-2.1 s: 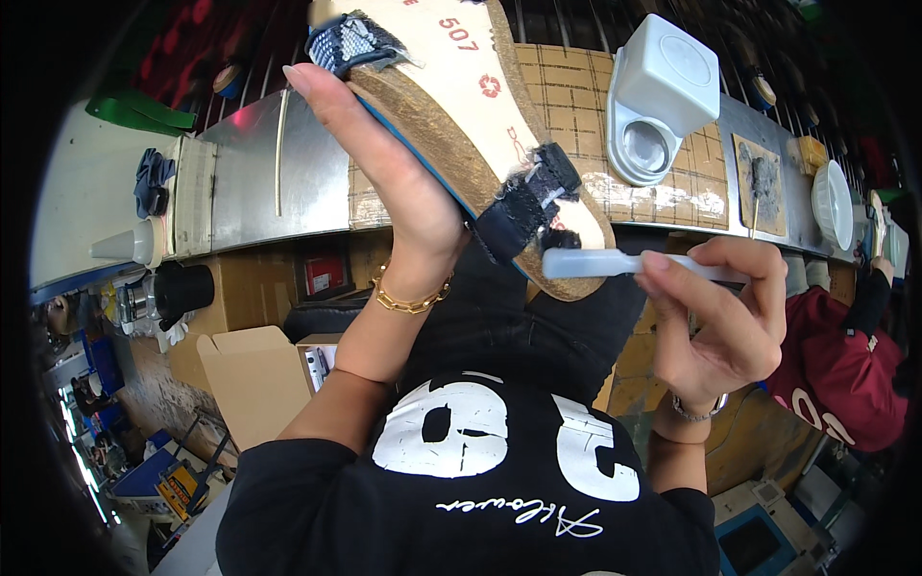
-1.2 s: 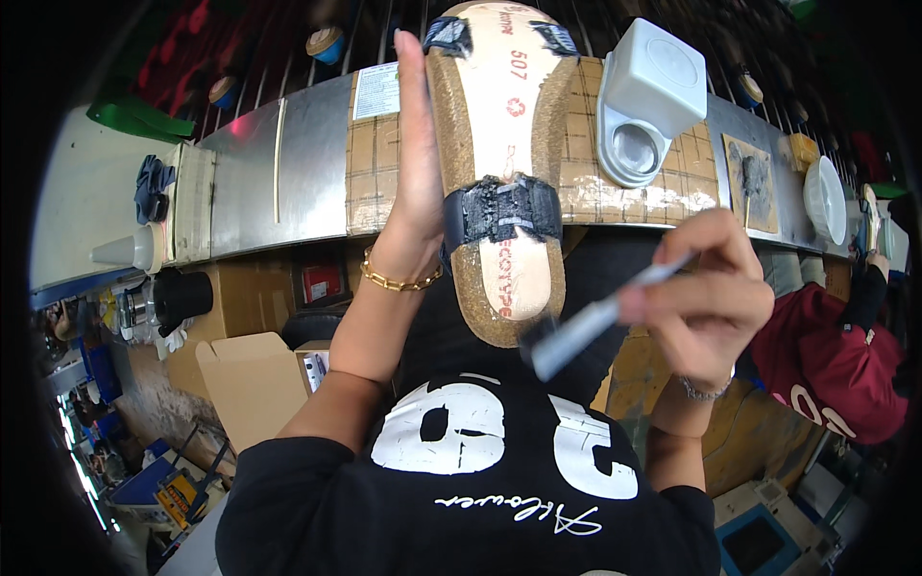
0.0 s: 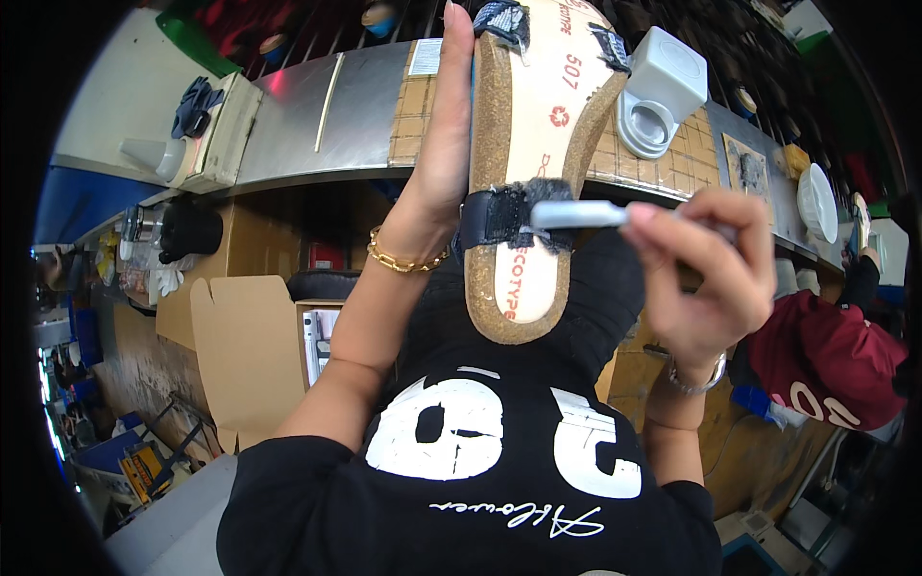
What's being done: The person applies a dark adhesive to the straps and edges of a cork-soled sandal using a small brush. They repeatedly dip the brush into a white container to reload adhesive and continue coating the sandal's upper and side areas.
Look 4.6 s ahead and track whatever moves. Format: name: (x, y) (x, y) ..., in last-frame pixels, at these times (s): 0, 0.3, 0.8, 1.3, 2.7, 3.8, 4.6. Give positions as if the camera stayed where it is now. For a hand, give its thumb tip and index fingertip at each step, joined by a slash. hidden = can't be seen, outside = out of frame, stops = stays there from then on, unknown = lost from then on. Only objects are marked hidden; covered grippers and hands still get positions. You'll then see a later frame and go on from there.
cork-soled sandal with dark straps on a blue last: (533, 166) (531, 207) (558, 246) (577, 192) (465, 16) outside outside
cork-soled sandal with dark straps on a blue last: hidden hidden hidden hidden (684, 24) (609, 18) (522, 26)
small white brush with dark bristles: (617, 216) (599, 243) (618, 273) (714, 79) (727, 129) (696, 144) (747, 121)
left hand: (421, 20)/(556, 46) (417, 31)/(575, 59) (410, 33)/(611, 69) (449, 38)/(600, 87) (441, 11)/(467, 18) (632, 48)/(619, 52) (495, 38)/(526, 42)
right hand: (637, 235)/(646, 215) (622, 252)/(629, 228) (644, 285)/(663, 271) (727, 108)/(746, 96) (732, 147)/(710, 119) (700, 158)/(674, 145) (740, 134)/(724, 128)

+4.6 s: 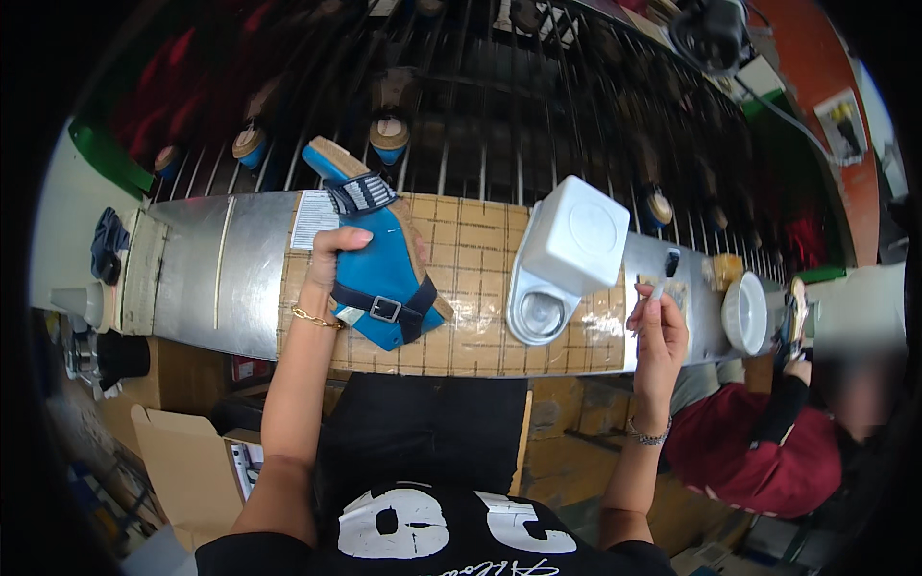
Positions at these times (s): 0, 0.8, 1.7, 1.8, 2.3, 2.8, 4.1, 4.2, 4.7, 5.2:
cork-soled sandal with dark straps on a blue last: (375, 248) (384, 257) (358, 282) (352, 287) (337, 283) (352, 303) (487, 368) (501, 368) (519, 393) (522, 404)
small white brush with dark bristles: (664, 281) (637, 199) (588, 306) (590, 306) (574, 312) (576, 312) (625, 316) (602, 342) (618, 347) (626, 381)
left hand: (358, 234)/(405, 211) (359, 191)/(394, 190) (405, 301)/(373, 234) (401, 304)/(367, 234) (399, 307)/(372, 256) (411, 328)/(403, 243) (482, 348)/(444, 276) (499, 356)/(456, 279) (496, 372)/(482, 282) (486, 377)/(489, 307)
right hand: (652, 300)/(635, 288) (570, 265)/(607, 202) (595, 320)/(599, 306) (596, 321)/(601, 307) (582, 324)/(581, 312) (582, 323)/(582, 311) (631, 329)/(647, 314) (611, 355)/(626, 339) (632, 365)/(649, 347) (633, 385)/(650, 371)

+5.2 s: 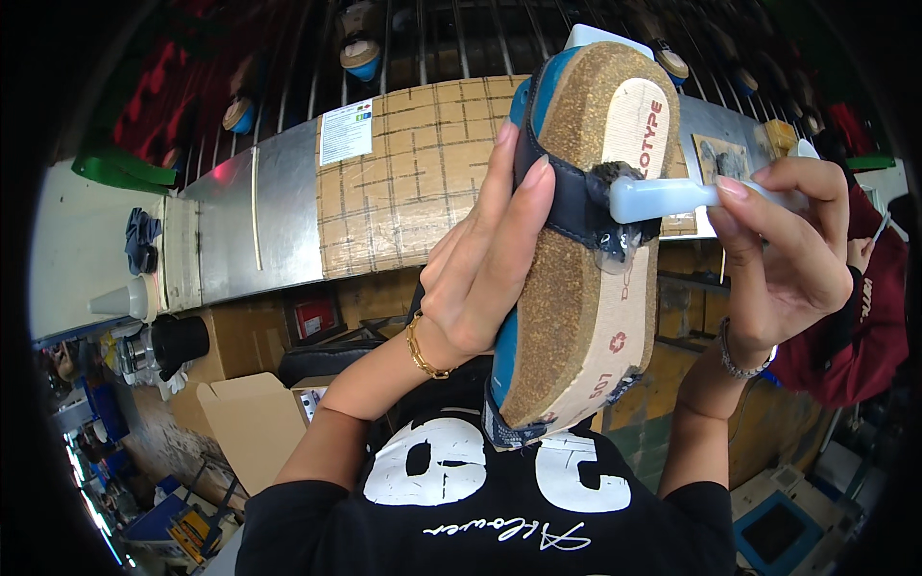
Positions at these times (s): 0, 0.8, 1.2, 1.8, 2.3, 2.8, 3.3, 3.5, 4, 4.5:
cork-soled sandal with dark straps on a blue last: (583, 252) (600, 260) (557, 227) (556, 217) (560, 220) (548, 213) (540, 211) (544, 221) (520, 191) (512, 179)
small white brush with dark bristles: (699, 196) (702, 248) (662, 201) (655, 200) (692, 192) (660, 241) (619, 321) (623, 319) (616, 165) (607, 234)
left hand: (536, 229)/(522, 145) (569, 249)/(561, 164) (558, 228)/(490, 140) (545, 192)/(477, 120) (545, 199)/(480, 122) (568, 214)/(516, 123) (522, 156)/(436, 91) (519, 152)/(439, 66) (526, 157)/(411, 69) (507, 137)/(410, 54)
right hand: (709, 208)/(723, 171) (708, 270)/(721, 223) (674, 216)/(684, 181) (672, 238)/(686, 204) (699, 203)/(719, 170) (669, 252)/(679, 215) (648, 324)/(637, 307) (650, 329)/(654, 305) (644, 188)/(646, 158) (622, 258)/(636, 220)

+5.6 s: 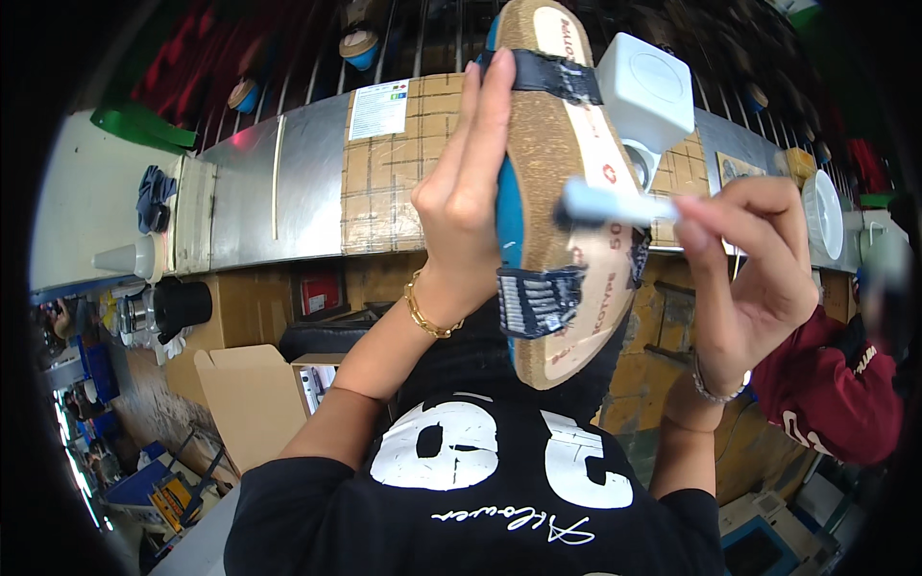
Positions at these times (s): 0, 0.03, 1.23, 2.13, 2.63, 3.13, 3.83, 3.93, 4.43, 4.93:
cork-soled sandal with dark straps on a blue last: (565, 194) (563, 194) (548, 158) (526, 193) (519, 220) (508, 232) (461, 211) (446, 164) (454, 184) (567, 219)
small white brush with dark bristles: (648, 209) (660, 190) (626, 231) (569, 329) (603, 313) (618, 297) (694, 147) (698, 154) (666, 198) (695, 181)
left hand: (548, 139)/(497, 53) (544, 141)/(490, 55) (531, 123)/(472, 36) (518, 153)/(502, 70) (542, 186)/(539, 98) (561, 205)/(559, 118) (512, 204)/(481, 125) (451, 200)/(439, 134) (370, 113)/(520, 115) (501, 138)/(591, 155)
right hand: (678, 222)/(686, 190) (686, 212)/(697, 180) (631, 259)/(649, 229) (594, 318)/(596, 291) (609, 309)/(618, 283) (621, 314)/(634, 277) (695, 174)/(700, 154) (699, 175)/(704, 160) (668, 194)/(666, 196) (700, 197)/(719, 175)

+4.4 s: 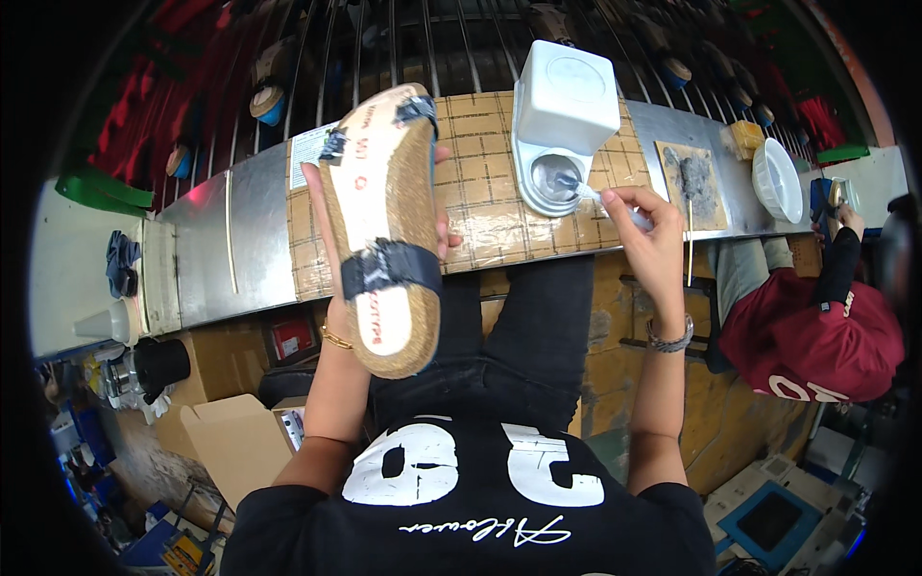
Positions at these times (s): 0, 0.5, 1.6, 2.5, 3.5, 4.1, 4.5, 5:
cork-soled sandal with dark straps on a blue last: (382, 228) (492, 244) (534, 252) (515, 229) (508, 252) (494, 249) (481, 245) (371, 195)
small white brush with dark bristles: (602, 200) (609, 184) (607, 251) (579, 218) (565, 274) (557, 318) (551, 268) (529, 267)
left hand: (295, 172)/(437, 148) (406, 182)/(510, 175) (422, 245)/(548, 246) (382, 180)/(529, 173) (346, 152)/(521, 139) (315, 150)/(484, 123) (275, 170)/(463, 116) (206, 226)/(271, 115)
right hand: (602, 196)/(603, 198) (618, 198)/(633, 173) (633, 249)/(638, 220) (592, 242)/(615, 210) (597, 275)/(588, 244) (592, 333)/(580, 287) (577, 269)/(571, 227) (548, 287)/(552, 260)

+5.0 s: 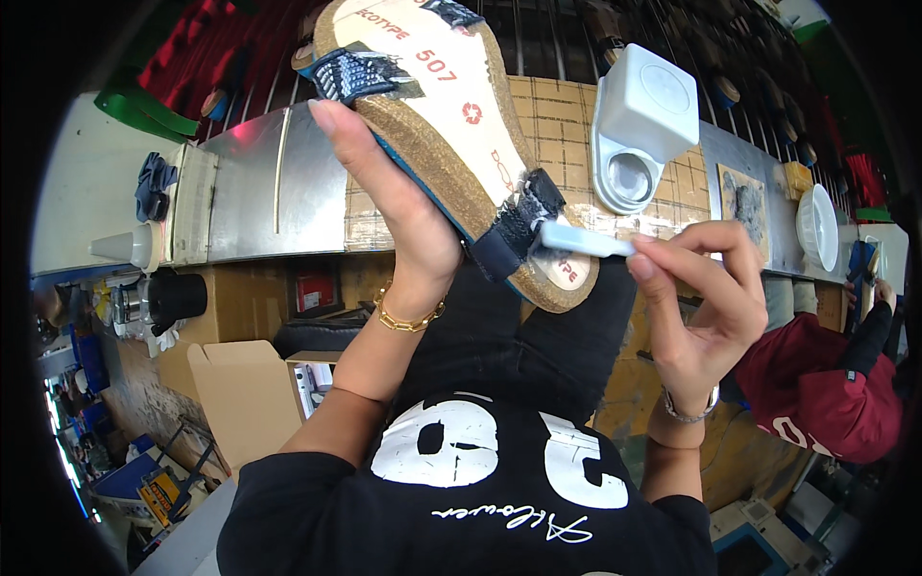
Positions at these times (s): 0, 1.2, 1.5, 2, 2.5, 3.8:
cork-soled sandal with dark straps on a blue last: (454, 151) (541, 203) (546, 214) (542, 221) (532, 205) (786, 41)
small white brush with dark bristles: (612, 246) (596, 345) (606, 316) (603, 299) (630, 218) (707, 173)
left hand: (297, 130)/(377, 47) (496, 69)/(584, 98) (528, 76)/(605, 113) (518, 82)/(600, 115) (492, 86)/(575, 122) unknown
right hand: (625, 269)/(637, 243) (614, 333)/(612, 318) (616, 330)/(620, 310) (611, 324)/(617, 301) (648, 230)/(653, 201) (701, 178)/(705, 163)

